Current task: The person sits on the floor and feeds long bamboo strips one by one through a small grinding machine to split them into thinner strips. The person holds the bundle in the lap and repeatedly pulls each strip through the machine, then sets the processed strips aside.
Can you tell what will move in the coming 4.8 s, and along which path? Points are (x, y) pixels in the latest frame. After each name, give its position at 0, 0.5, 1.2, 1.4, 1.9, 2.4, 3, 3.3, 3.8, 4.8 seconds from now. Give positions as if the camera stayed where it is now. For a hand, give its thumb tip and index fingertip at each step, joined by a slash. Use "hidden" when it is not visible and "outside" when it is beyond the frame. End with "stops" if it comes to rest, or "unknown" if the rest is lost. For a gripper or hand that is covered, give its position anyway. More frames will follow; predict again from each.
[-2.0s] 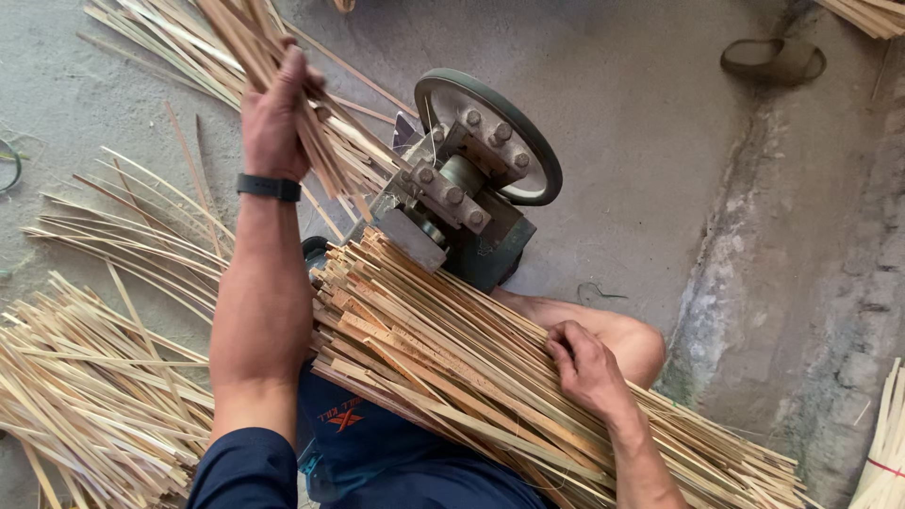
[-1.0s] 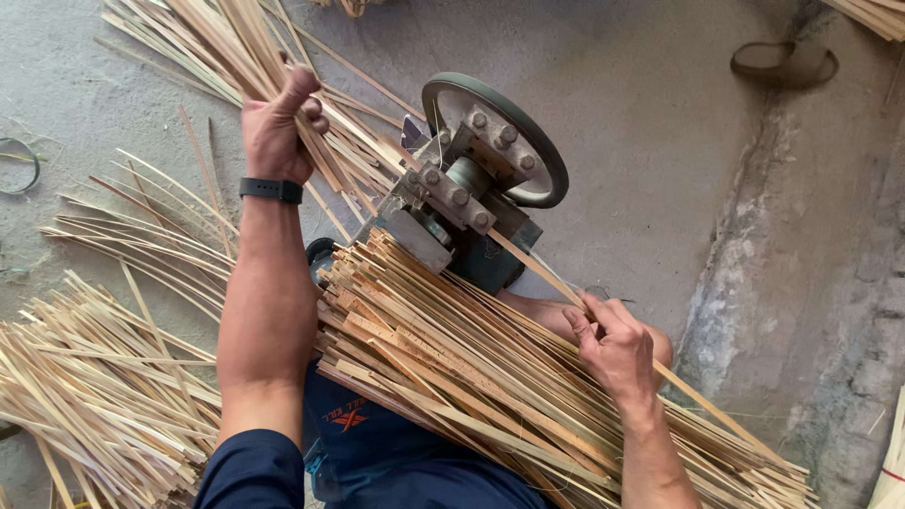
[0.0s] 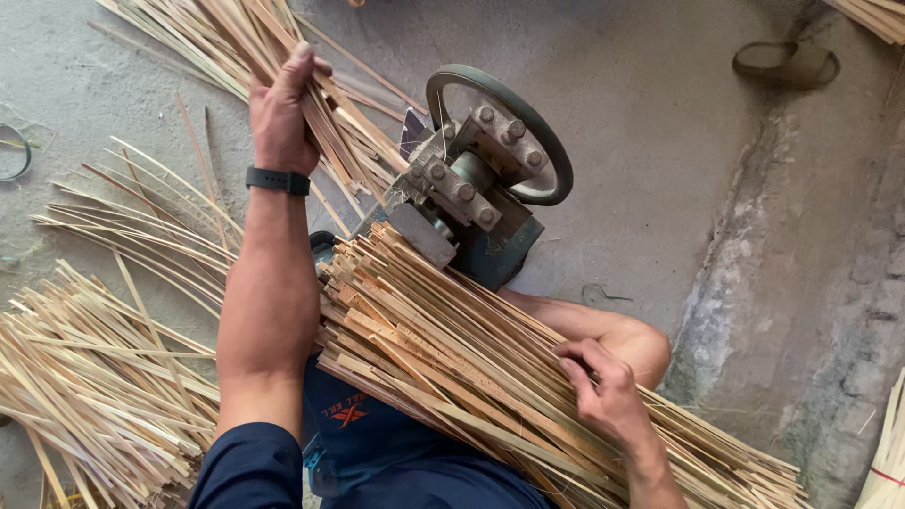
thick bunch of split bamboo strips: (288, 82) (282, 93) (310, 83) (308, 83) (270, 77) (297, 82) (309, 83) (277, 77) (293, 84) (265, 75)
long bamboo strip: hidden (659, 348) (486, 225) (395, 142) hidden hidden hidden hidden hidden hidden
long bamboo strip: hidden hidden hidden hidden (665, 358) (536, 257) (375, 111) hidden hidden hidden
long bamboo strip: hidden hidden hidden hidden hidden hidden hidden (670, 371) (589, 304) hidden
left hand: (304, 50)/(303, 55) (318, 78)/(291, 54) (350, 78)/(332, 58) (340, 69)/(328, 55) (259, 42)/(271, 53) (334, 70)/(313, 49) (334, 66)/(324, 54) (278, 45)/(288, 54) (323, 68)/(307, 53) (272, 39)/(282, 48)
right hand: (565, 359)/(558, 351) (644, 338)/(640, 333) (537, 327)/(539, 312) (542, 327)/(545, 319) (650, 344)/(646, 344) (541, 319)/(541, 302) (554, 327)/(553, 323) (619, 341)/(613, 336) (577, 303)/(577, 294) (613, 319)/(615, 306)

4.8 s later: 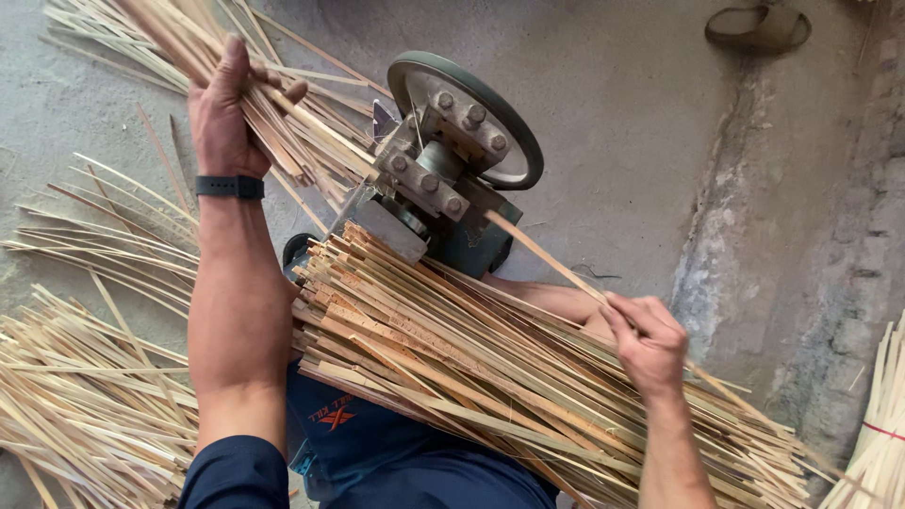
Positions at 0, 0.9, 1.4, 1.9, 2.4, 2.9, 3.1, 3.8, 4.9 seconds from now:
thick bunch of split bamboo strips: (233, 82) (277, 91) (254, 82) (264, 95) (275, 93) (238, 84) (248, 91) (285, 90) (266, 85)
long bamboo strip: (636, 322) (350, 114) hidden hidden hidden hidden hidden hidden hidden
long bamboo strip: hidden hidden (641, 350) (557, 288) (351, 122) hidden hidden hidden hidden
long bamboo strip: hidden hidden hidden hidden hidden (658, 347) (608, 318) (329, 88) hidden
left hand: (237, 44)/(249, 53) (310, 78)/(313, 73) (264, 58)/(263, 46) (302, 87)/(283, 65) (310, 81)/(312, 80) (253, 58)/(259, 63) (274, 72)/(269, 71) (312, 78)/(315, 72) (304, 81)/(298, 65)
right hand: (604, 310)/(606, 297) (539, 321)/(539, 312) (622, 341)/(619, 332) (537, 304)/(542, 284) (546, 325)/(544, 318) (622, 328)/(629, 319) (580, 311)/(582, 298) (555, 325)/(552, 315) (520, 320)/(520, 309)

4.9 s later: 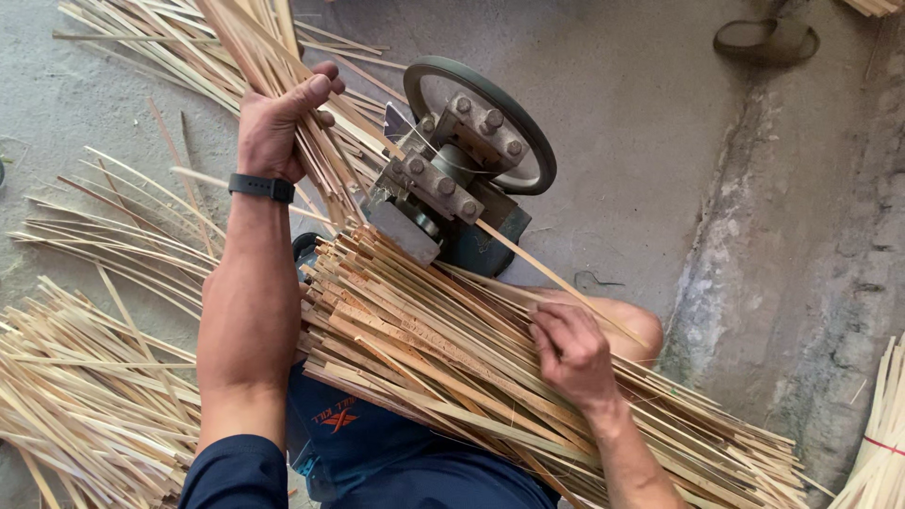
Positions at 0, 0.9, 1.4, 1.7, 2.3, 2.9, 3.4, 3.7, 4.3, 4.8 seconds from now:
thick bunch of split bamboo strips: (286, 85) (259, 85) (232, 81) (230, 80) (276, 90) (292, 95) (271, 91) (93, 129) (157, 294) (163, 281)
long bamboo strip: hidden (545, 297) (613, 332) (614, 325) (689, 353) (546, 272) (363, 119) hidden hidden hidden
left hand: (323, 81)/(317, 65) (264, 53)/(267, 51) (228, 43)/(237, 43) (249, 55)/(238, 36) (317, 80)/(300, 75) (338, 94)/(319, 73) (320, 80)/(312, 71) (129, 105)/(145, 101) (284, 329)/(236, 329) (286, 328)/(244, 329)
right hand: (528, 324)/(529, 313) (549, 307)/(546, 300) (636, 342)/(641, 322) (581, 315)/(577, 309) (688, 355)/(690, 344) (614, 329)/(618, 318) (559, 328)/(560, 313) (563, 327)/(563, 317) (579, 326)/(586, 307) (592, 318)/(594, 307)

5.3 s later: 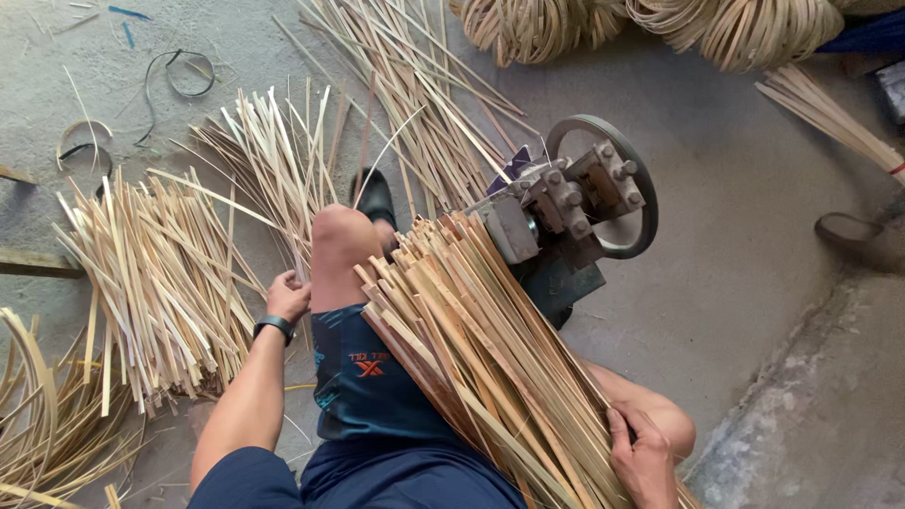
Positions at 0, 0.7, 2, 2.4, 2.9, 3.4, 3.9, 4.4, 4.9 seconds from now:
small bunch of split bamboo strips: hidden hidden hidden hidden hidden (417, 133) (397, 104) (427, 128) (472, 147)
long bamboo strip: hidden (697, 463) (499, 141) (472, 139) (481, 163) hidden hidden hidden hidden
long bamboo strip: hidden hidden hidden hidden hidden hidden hidden (700, 485) (588, 347)
left hand: (320, 276)/(294, 266) (399, 153)/(391, 132) (488, 122)/(488, 119) (493, 135)/(499, 136) (497, 181)/(508, 174) (441, 136)/(450, 130) (397, 86)/(407, 92) (417, 99)/(444, 106) (494, 144)/(490, 150)
right hand: (613, 412)/(613, 402) (713, 486)/(715, 479) (633, 432)/(644, 424) (617, 445)/(622, 438) (613, 447)/(617, 439) (608, 441)/(613, 435) (615, 448)/(617, 441) (719, 508)/(721, 500) (634, 430)/(638, 423)

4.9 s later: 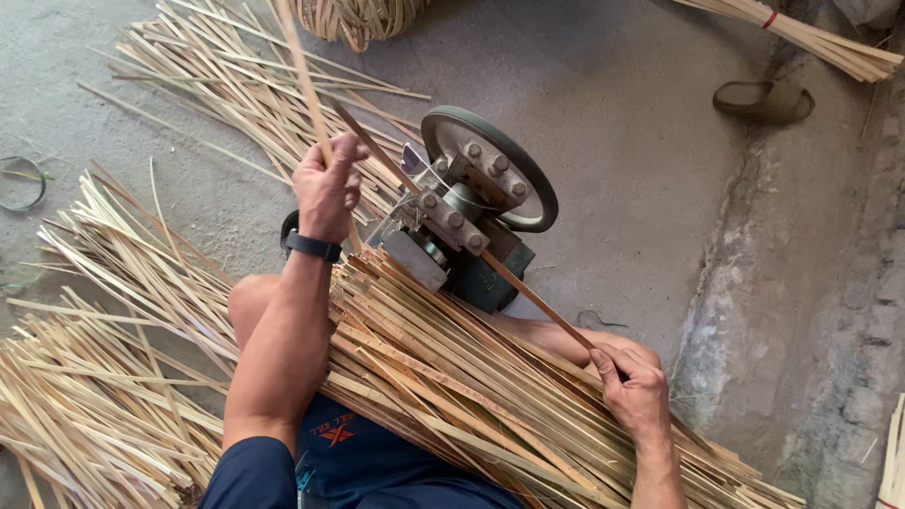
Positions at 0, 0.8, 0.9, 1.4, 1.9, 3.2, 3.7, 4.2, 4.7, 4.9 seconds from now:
small bunch of split bamboo strips: (325, 148) (309, 125) (294, 125) (282, 133) (300, 157) (189, 162) (10, 125) outside (136, 282) (226, 365)
long bamboo strip: (530, 294) (290, 95) (273, 96) hidden hidden hidden hidden hidden hidden hidden
long bamboo strip: hidden hidden hidden (673, 399) (567, 320) (302, 237) (281, 234) (272, 215) (234, 111) hidden
left hand: (345, 138)/(348, 143) (318, 113)/(335, 115) (291, 111)/(311, 107) (274, 110)/(305, 118) (335, 133)/(331, 137) (223, 142)/(225, 111) (71, 93)/(43, 34) outside (154, 268)/(191, 277) (277, 369)/(297, 378)
right hand: (595, 355)/(597, 346) (560, 374)/(564, 361) (559, 374)/(562, 355) (668, 403)/(669, 390) (615, 365)/(619, 354) (413, 323)/(420, 276) (447, 351)/(445, 360) (479, 362)/(474, 362) (377, 210)/(389, 163) (486, 259)/(484, 251)

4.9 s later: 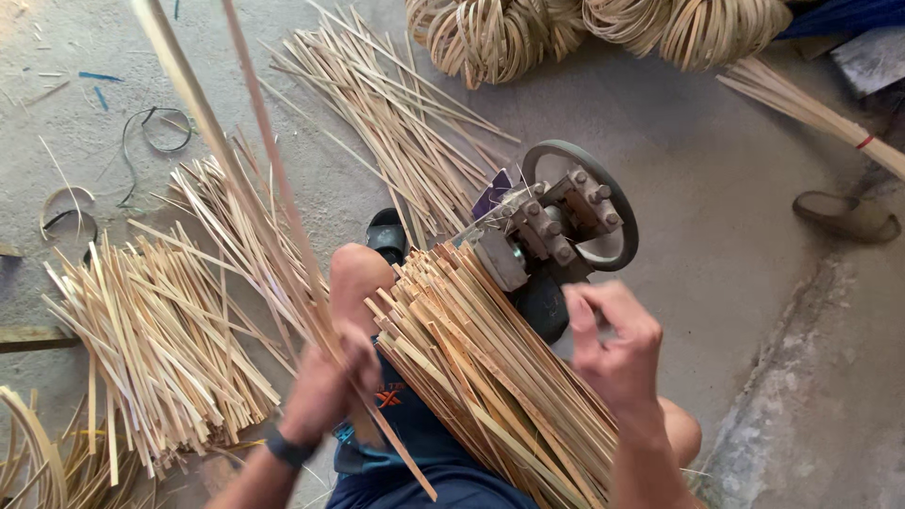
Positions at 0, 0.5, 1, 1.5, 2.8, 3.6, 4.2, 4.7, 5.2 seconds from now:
small bunch of split bamboo strips: (318, 325) (350, 247) (397, 176) (443, 165) (393, 138) (426, 153) (454, 143) (420, 130) (416, 152)
long bamboo strip: hidden hidden (660, 428) (573, 326) hidden hidden hidden hidden hidden
long bamboo strip: hidden hidden hidden hidden (620, 424) (621, 386) (481, 180) hidden hidden
left hand: (359, 343)/(368, 358) (368, 240)/(380, 249) (427, 167)/(432, 170) (483, 168)/(470, 162) (413, 112)/(421, 125) (455, 148)/(450, 152) (475, 136)/(480, 151) (433, 110)/(447, 125) (444, 141)/(442, 151)
right hand: (576, 298)/(575, 290) (581, 435)/(582, 421) (664, 438)/(669, 426) (626, 395)/(627, 390) (637, 446)/(634, 431) (628, 397)/(627, 391) (564, 413)/(564, 408) (589, 433)/(588, 429) (689, 476)/(687, 464)

